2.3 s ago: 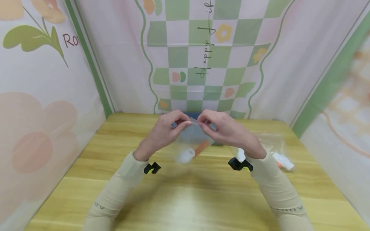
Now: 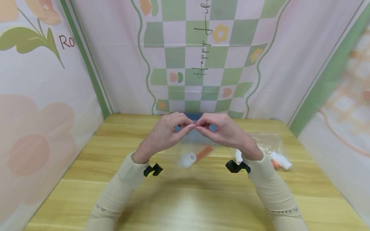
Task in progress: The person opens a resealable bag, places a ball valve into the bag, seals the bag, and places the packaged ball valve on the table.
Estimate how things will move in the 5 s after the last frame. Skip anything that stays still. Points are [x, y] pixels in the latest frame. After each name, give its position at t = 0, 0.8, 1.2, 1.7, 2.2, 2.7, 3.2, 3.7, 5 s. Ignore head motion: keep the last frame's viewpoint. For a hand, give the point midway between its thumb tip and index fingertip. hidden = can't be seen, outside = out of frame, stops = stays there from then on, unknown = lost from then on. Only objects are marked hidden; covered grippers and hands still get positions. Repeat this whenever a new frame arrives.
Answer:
clear resealable bag containing a white ball valve with orange handle: [194, 148] [191, 148] [192, 148] [192, 148] [191, 147] [191, 147] [191, 147] [191, 147] [204, 155]
left hand: [202, 128] [198, 126] [197, 125] [195, 125] [193, 124] [191, 123] [190, 122] [188, 121] [195, 135]
right hand: [204, 130] [207, 132] [209, 133] [210, 136] [213, 138] [216, 138] [220, 140] [223, 143] [240, 146]

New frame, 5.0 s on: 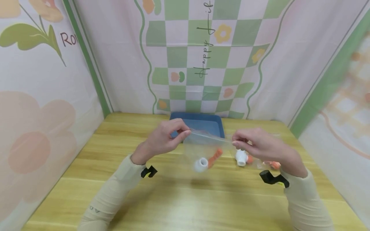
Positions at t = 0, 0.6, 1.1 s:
clear resealable bag containing a white ball valve with orange handle: [206, 155] [212, 182] hidden
left hand: [197, 135] [200, 161] unknown
right hand: [242, 147] [247, 165] unknown

